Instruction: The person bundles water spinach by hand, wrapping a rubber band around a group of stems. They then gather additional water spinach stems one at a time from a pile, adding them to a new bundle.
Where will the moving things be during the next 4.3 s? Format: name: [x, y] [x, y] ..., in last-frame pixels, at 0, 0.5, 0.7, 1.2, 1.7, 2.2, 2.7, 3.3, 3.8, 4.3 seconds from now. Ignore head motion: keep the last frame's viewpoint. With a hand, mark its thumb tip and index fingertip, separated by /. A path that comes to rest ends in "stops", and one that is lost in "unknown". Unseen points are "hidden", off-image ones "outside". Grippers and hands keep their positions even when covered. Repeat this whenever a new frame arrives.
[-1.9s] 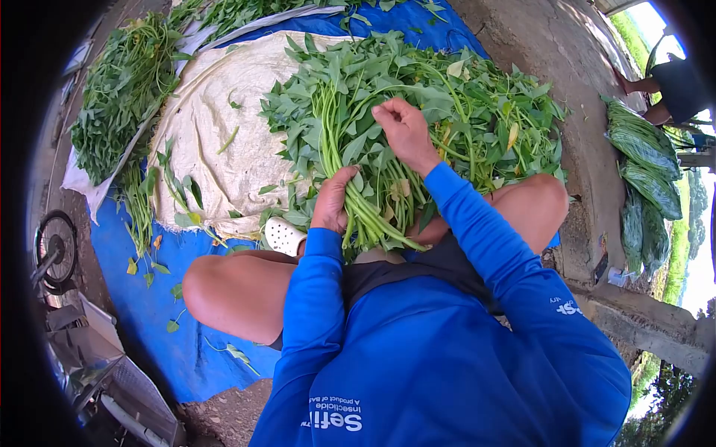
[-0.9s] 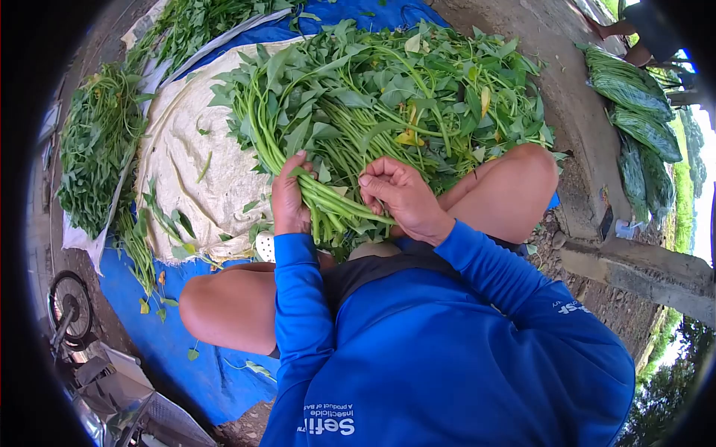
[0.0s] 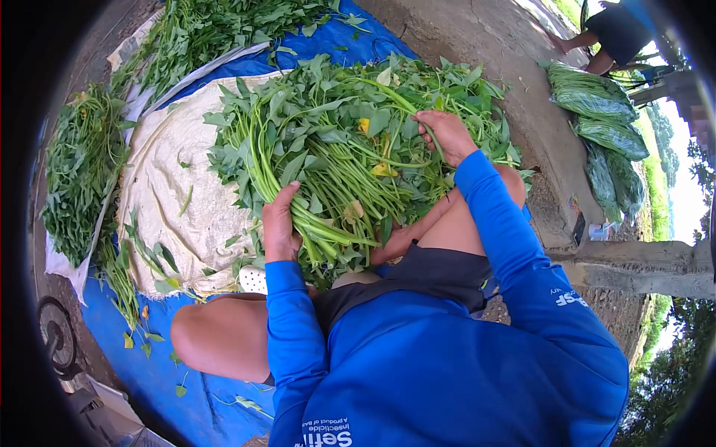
bunch of water spinach: [268, 173] [267, 172] [279, 179] [277, 186] [261, 182] [258, 182] [272, 173] [273, 193] [246, 192] [238, 174]
water spinach stem: [397, 98] [346, 34] [288, 163] hidden hidden hidden hidden hidden hidden hidden
water spinach stem: hidden hidden hidden hidden [377, 146] [342, 115] [281, 167] hidden hidden hidden
left hand: [295, 181]/[299, 187] [300, 185]/[307, 185] [300, 186]/[313, 188] [304, 197]/[305, 203] [287, 191]/[289, 199] [289, 190]/[290, 196] [287, 185]/[305, 183] [298, 204]/[300, 204] [268, 198]/[270, 199] [262, 181]/[266, 188]
right hand: [417, 116]/[415, 120] [384, 94]/[387, 84] [329, 198]/[331, 187] [322, 224]/[323, 222] [374, 162]/[374, 155] [362, 147]/[364, 142] [299, 187]/[298, 180] [286, 122]/[289, 128] [309, 205]/[297, 203] [439, 155]/[444, 148]

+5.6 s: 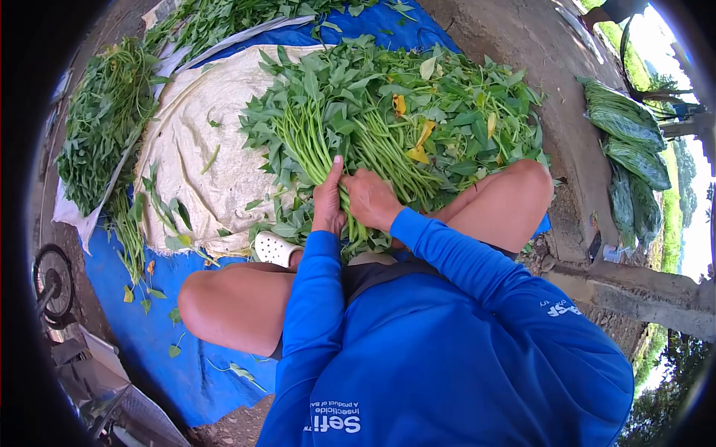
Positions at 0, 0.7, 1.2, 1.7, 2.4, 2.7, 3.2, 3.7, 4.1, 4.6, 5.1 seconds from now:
bunch of water spinach: [313, 151] [298, 144] [295, 144] [302, 144] [302, 143] [316, 142] [325, 146] [299, 144] [286, 136] [301, 141] [306, 143]
water spinach stem: hidden hidden [384, 93] [362, 73] hidden hidden hidden hidden hidden hidden hidden
water spinach stem: hidden hidden hidden hidden hidden hidden hidden hidden hidden [448, 75] [367, 57]
left hand: [339, 161]/[343, 161] [324, 158]/[326, 165] [323, 154]/[325, 160] [324, 149]/[329, 155] [327, 153]/[330, 153] [340, 156]/[342, 153] [349, 162]/[350, 157] [321, 151]/[325, 157] [312, 146]/[314, 150] [326, 150]/[328, 154] [337, 154]/[338, 156]
right hand: [350, 193]/[346, 184] [380, 126]/[382, 123] [398, 109]/[394, 102] [363, 79]/[365, 61] [336, 138]/[339, 138] [345, 145]/[346, 149] [349, 154]/[352, 160] [382, 173]/[380, 178] [406, 163]/[412, 163] [463, 90]/[454, 86] [404, 112]/[402, 101]

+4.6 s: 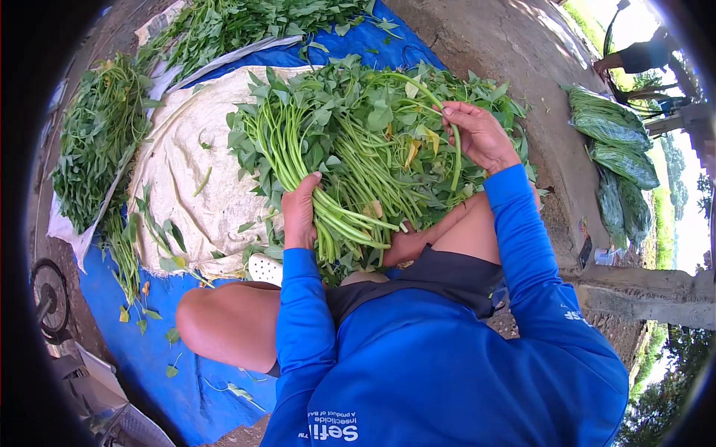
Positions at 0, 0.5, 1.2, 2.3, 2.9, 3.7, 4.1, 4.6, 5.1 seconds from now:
bunch of water spinach: [291, 165] [296, 168] [299, 178] [273, 164] [268, 165] [280, 167] [279, 166] [272, 162] [259, 162]
water spinach stem: [431, 96] [353, 82] hidden hidden hidden hidden hidden hidden hidden
water spinach stem: hidden hidden hidden hidden hidden [380, 70] [303, 171] [305, 185] hidden
pale yellow leaf: hidden hidden hidden hidden hidden [456, 184] [416, 246] [421, 245] [434, 268]
left hand: [316, 174]/[317, 178] [326, 178]/[327, 180] [327, 186]/[328, 191] [294, 175]/[298, 175] [292, 168]/[297, 180] [310, 171]/[311, 179] [296, 170]/[307, 175] [303, 170]/[303, 171] [284, 164]/[291, 172]
right hand: [446, 111]/[437, 107] [389, 136]/[387, 124] [340, 218]/[339, 211] [382, 238]/[384, 231] [393, 178]/[397, 178] [413, 127]/[404, 102] [359, 209]/[344, 191] [374, 212]/[370, 201] [395, 222]/[397, 227]

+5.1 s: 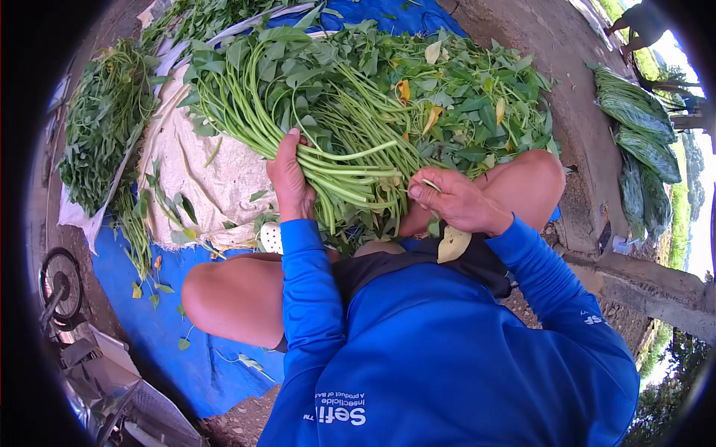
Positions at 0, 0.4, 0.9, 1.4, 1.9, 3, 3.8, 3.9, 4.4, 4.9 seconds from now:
bunch of water spinach: [266, 129] [263, 130] [259, 136] [268, 127] [289, 125] [322, 138] [256, 129] [254, 129] [247, 132] [238, 129]
water spinach stem: hidden hidden hidden [436, 10] [417, 1] hidden hidden hidden hidden hidden
left hand: [293, 130]/[301, 138] [288, 132]/[295, 141] [290, 148]/[294, 154] [293, 135]/[300, 143] [319, 136]/[322, 141] [347, 153]/[348, 155] [293, 133]/[288, 133] [292, 132]/[287, 131] [283, 137]/[285, 139] [271, 136]/[277, 139]
right hand: [412, 191]/[414, 198] [449, 127]/[447, 118] [386, 114]/[384, 106] [464, 37]/[445, 32] [450, 78]/[444, 59] [334, 68]/[336, 72] [380, 197]/[378, 202] [376, 199]/[379, 204] [417, 240]/[409, 239] [406, 172]/[407, 169]

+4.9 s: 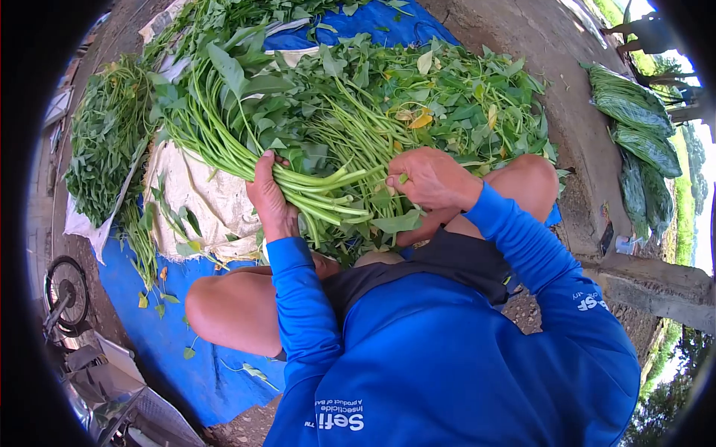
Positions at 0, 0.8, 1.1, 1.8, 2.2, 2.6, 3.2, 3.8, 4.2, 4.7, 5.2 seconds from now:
bunch of water spinach: [235, 145] [258, 145] [257, 144] [303, 152] [308, 156] [304, 154] [248, 155] [259, 147] [253, 153] [251, 149] [262, 146]
water spinach stem: hidden [360, 86] [377, 76] [312, 90] hidden hidden hidden hidden hidden hidden hidden
handful of water spinach stems: hidden hidden hidden hidden hidden hidden hidden [367, 115] [360, 120] [389, 98] [395, 119]
left hand: [266, 152]/[272, 154] [286, 150]/[284, 153] [288, 148]/[287, 149] [333, 155]/[333, 154] [328, 162]/[336, 163] [328, 169]/[332, 169] [283, 164]/[283, 164] [293, 158]/[295, 159] [287, 158]/[290, 160] [284, 155]/[287, 157] [293, 152]/[297, 156]
right hand: [394, 182]/[396, 179] [367, 94]/[367, 97] [396, 93]/[387, 82] [360, 126]/[349, 111] [352, 182]/[349, 171] [341, 122]/[340, 117] [360, 80]/[363, 83] [384, 113]/[390, 109] [365, 146]/[377, 125] [393, 110]/[395, 100] [404, 145]/[410, 145]

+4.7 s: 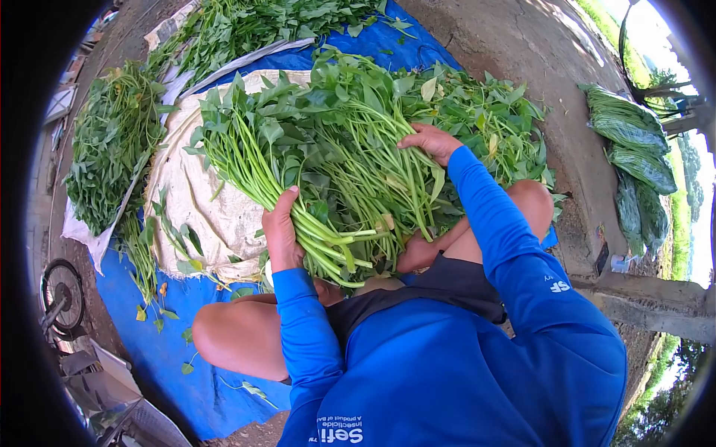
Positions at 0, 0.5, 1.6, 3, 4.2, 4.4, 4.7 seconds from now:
bunch of water spinach: [260, 179] [271, 177] [286, 181] [315, 183] [311, 171] [316, 178] [321, 185]
handful of water spinach stems: [394, 129] [399, 148] hidden hidden hidden hidden hidden
water spinach stem: hidden hidden [405, 30] [334, 173] hidden hidden hidden
water spinach stem: hidden hidden hidden hidden [421, 36] [405, 47] [337, 175]
left hand: [292, 187]/[295, 188] [302, 184]/[306, 188] [322, 192]/[315, 186] [337, 191]/[339, 190] [343, 188]/[337, 185] [350, 191]/[344, 187] [345, 193]/[351, 193]
right hand: [399, 142]/[400, 130] [407, 175]/[413, 175] [444, 76]/[444, 63] [355, 211]/[359, 205] [447, 64]/[439, 60] [437, 82]/[437, 73] [355, 194]/[357, 185]

